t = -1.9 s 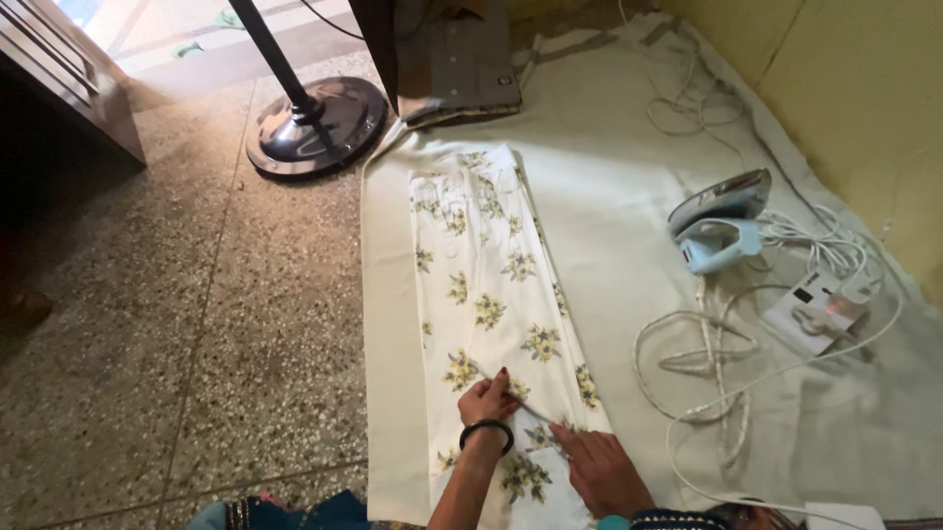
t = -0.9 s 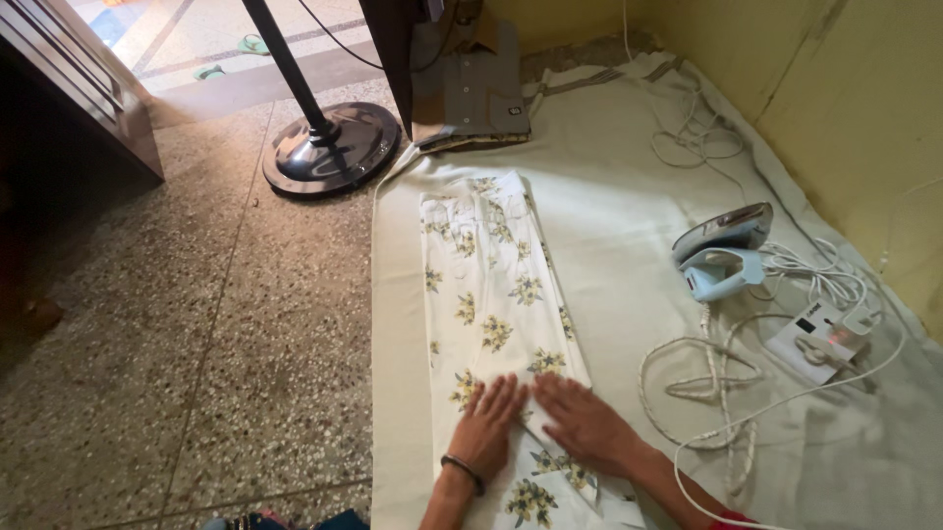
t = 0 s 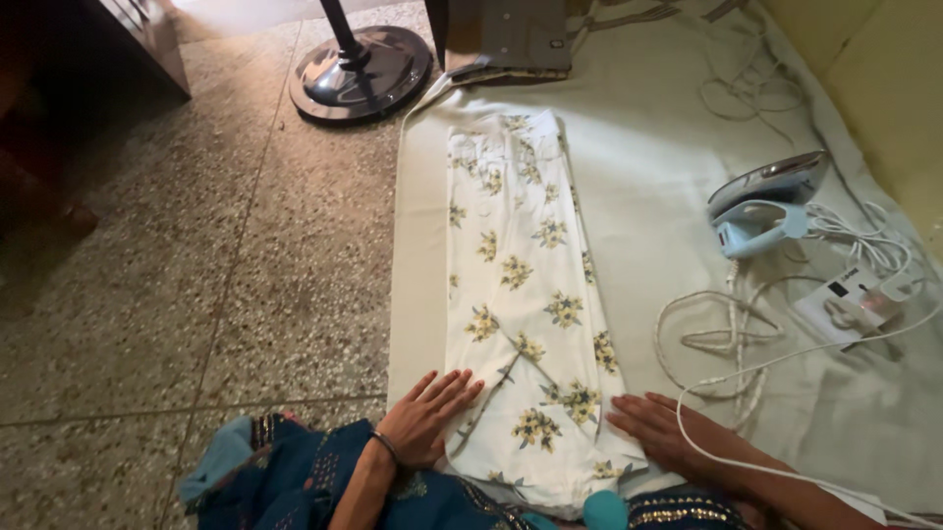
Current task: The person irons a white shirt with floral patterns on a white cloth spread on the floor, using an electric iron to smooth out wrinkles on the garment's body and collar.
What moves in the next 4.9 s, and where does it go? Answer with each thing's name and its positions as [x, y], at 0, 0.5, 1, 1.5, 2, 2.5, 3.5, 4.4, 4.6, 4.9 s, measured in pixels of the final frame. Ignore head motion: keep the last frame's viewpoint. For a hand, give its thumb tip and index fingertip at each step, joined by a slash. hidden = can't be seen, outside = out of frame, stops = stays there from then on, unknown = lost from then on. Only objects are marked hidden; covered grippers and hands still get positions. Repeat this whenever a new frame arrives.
white floral shirt: [528, 309] [528, 309] [515, 295] [528, 345] [534, 310] [521, 271] [521, 272] [631, 206] [660, 278] [547, 330]
left hand: [439, 442]/[477, 382] [446, 438]/[479, 390] [453, 423]/[474, 390] [443, 513]/[474, 487] [434, 294]/[442, 312] [437, 192]/[448, 199] [461, 205]/[459, 211] [495, 294]/[505, 259] [530, 341]/[523, 300] [446, 390]/[436, 380]
right hand: [654, 451]/[613, 415] [618, 430]/[565, 410] [641, 425]/[586, 389] [645, 449]/[618, 432] [632, 310]/[617, 305] [561, 180]/[564, 188] [542, 183]/[554, 185] [736, 148]/[728, 46] [670, 146]/[627, 96] [484, 208]/[449, 182]

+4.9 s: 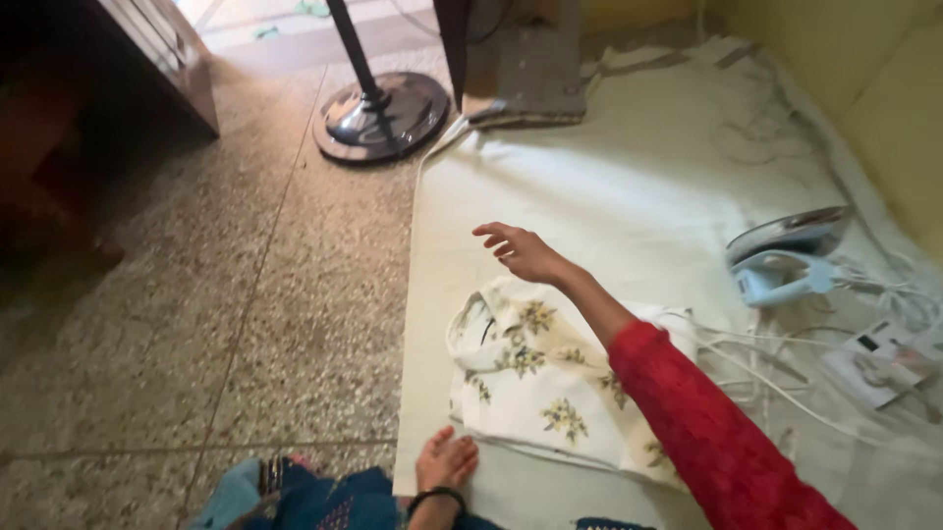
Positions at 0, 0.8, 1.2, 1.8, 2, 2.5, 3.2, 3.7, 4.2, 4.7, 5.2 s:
white floral shirt: [567, 383] [561, 377] [564, 379] [562, 379] [560, 377] [564, 376] [562, 376] [559, 383] [564, 379] [552, 375] [538, 346]
left hand: [460, 439]/[449, 427] [496, 467]/[500, 422] [486, 444]/[496, 421] [542, 473]/[546, 441] [522, 440]/[531, 422] [485, 420]/[479, 419] [452, 418]/[452, 398] [488, 445]/[494, 433] [480, 446]/[488, 434] [481, 435]/[485, 399] [479, 415]/[479, 394]
right hand: [507, 258]/[473, 232] [631, 483]/[620, 459] [631, 489]/[624, 461] [643, 469]/[649, 451] [648, 477]/[652, 458] [661, 494]/[656, 484] [647, 499]/[638, 482] [643, 497]/[645, 493] [625, 452]/[621, 448] [499, 286]/[503, 283] [480, 277]/[483, 272]

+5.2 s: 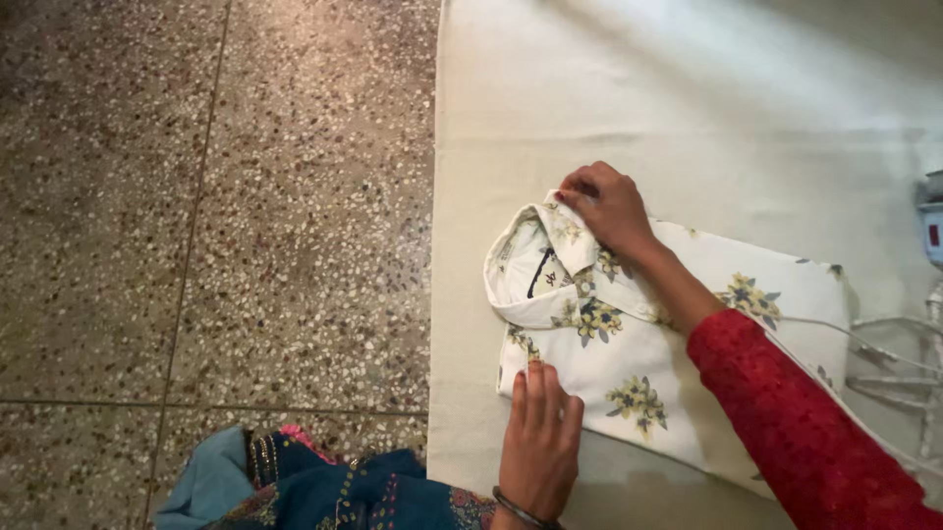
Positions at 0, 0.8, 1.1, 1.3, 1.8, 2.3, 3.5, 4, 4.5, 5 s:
white floral shirt: [663, 336] [707, 390] [707, 390] [707, 390] [674, 363] [656, 360] [654, 352] stops
left hand: [562, 423]/[563, 396] [644, 438]/[615, 372] [615, 426]/[586, 395] [754, 407]/[758, 351] [727, 327]/[721, 273] [696, 312]/[684, 261] [718, 312]/[708, 257] [631, 210]/[576, 180] [682, 402]/[671, 343] [533, 412]/[517, 365]
right hand: [558, 198]/[563, 189] [744, 489]/[800, 438] [830, 497]/[839, 463] [871, 336]/[869, 301] [839, 268]/[838, 280] [831, 300]/[831, 301] [758, 317]/[764, 280] [713, 340]/[747, 284] [730, 383]/[761, 332] [778, 460]/[812, 405]

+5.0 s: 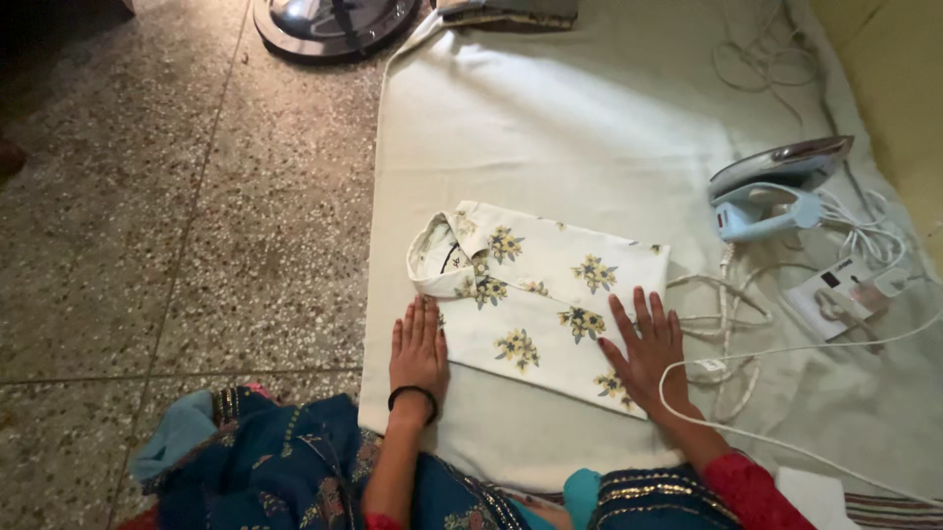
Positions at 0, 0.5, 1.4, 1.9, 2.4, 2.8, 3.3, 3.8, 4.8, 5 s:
light blue electric iron: [772, 193] [772, 193] [772, 193] [772, 193] [760, 200] [632, 325] [558, 352] [525, 340] [450, 327] [468, 344]
left hand: [440, 335]/[427, 301] [524, 369]/[525, 327] [596, 362]/[590, 329] [519, 351]/[486, 318] [466, 364]/[455, 320] [448, 374]/[438, 328] [408, 334]/[398, 348] [403, 340]/[400, 347] [311, 307]/[347, 313] [363, 311]/[375, 311]
right hand: [602, 342]/[615, 297] [696, 365]/[698, 350] [621, 338]/[639, 293] [739, 254]/[810, 239] [770, 171]/[770, 186] [603, 307]/[603, 290] [531, 340]/[551, 332] [506, 327]/[525, 319] [422, 314]/[447, 304] [446, 337]/[467, 320]

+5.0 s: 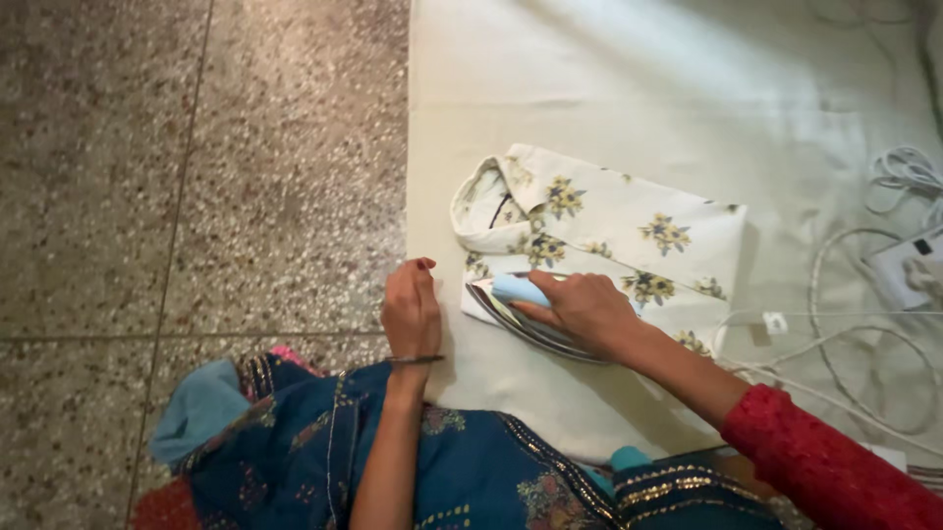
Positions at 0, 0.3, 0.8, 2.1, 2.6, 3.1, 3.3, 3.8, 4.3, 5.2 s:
light blue electric iron: [539, 312] [611, 316] [589, 292] [552, 167] [579, 164] [556, 159] [557, 169] [553, 165] [550, 170] [545, 251]
left hand: [419, 270]/[429, 268] [508, 327]/[503, 278] [497, 330]/[497, 281] [507, 234]/[493, 210] [505, 226]/[490, 202] [502, 219]/[489, 192] [502, 217]/[485, 188] [504, 218]/[488, 198] [493, 209]/[480, 191] [383, 218]/[410, 231]
right hand: [519, 305]/[540, 285] [588, 290]/[605, 281] [564, 268]/[585, 259] [530, 145]/[556, 139] [561, 132]/[585, 134] [538, 124]/[566, 131] [538, 131]/[561, 136] [533, 140]/[555, 141] [533, 144]/[557, 143] [541, 252]/[545, 226]

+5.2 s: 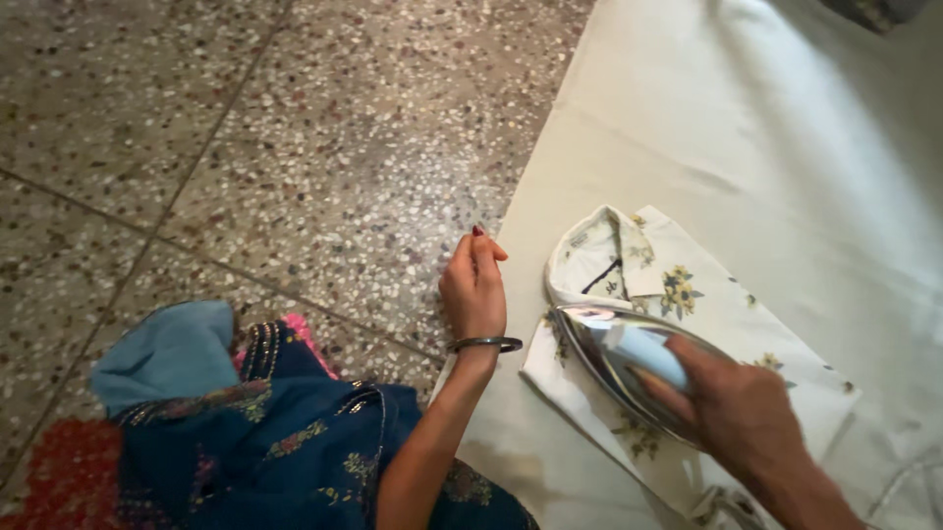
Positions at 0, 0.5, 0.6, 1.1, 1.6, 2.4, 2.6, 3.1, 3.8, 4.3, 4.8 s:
light blue electric iron: [645, 371] [576, 303] [564, 282] [569, 288] [649, 417] [657, 416] [671, 439] outside outside [688, 486] [677, 485]
left hand: [480, 235]/[499, 260] [463, 222]/[491, 242] [462, 222]/[489, 242] [445, 212]/[474, 229] [505, 247]/[504, 249] [543, 375]/[522, 367] [531, 310]/[503, 325] [680, 449]/[712, 398] [649, 422]/[663, 365] [638, 409]/[648, 353] [630, 403]/[639, 348]
right hand: [645, 374]/[661, 344] [564, 282]/[588, 266] [551, 260]/[578, 250] [555, 264]/[583, 256] [650, 390]/[675, 377] [637, 415]/[651, 389] [652, 436]/[675, 421] [738, 511]/[758, 511] [747, 491]/[761, 494] [711, 441]/[711, 444] [707, 440]/[714, 437]

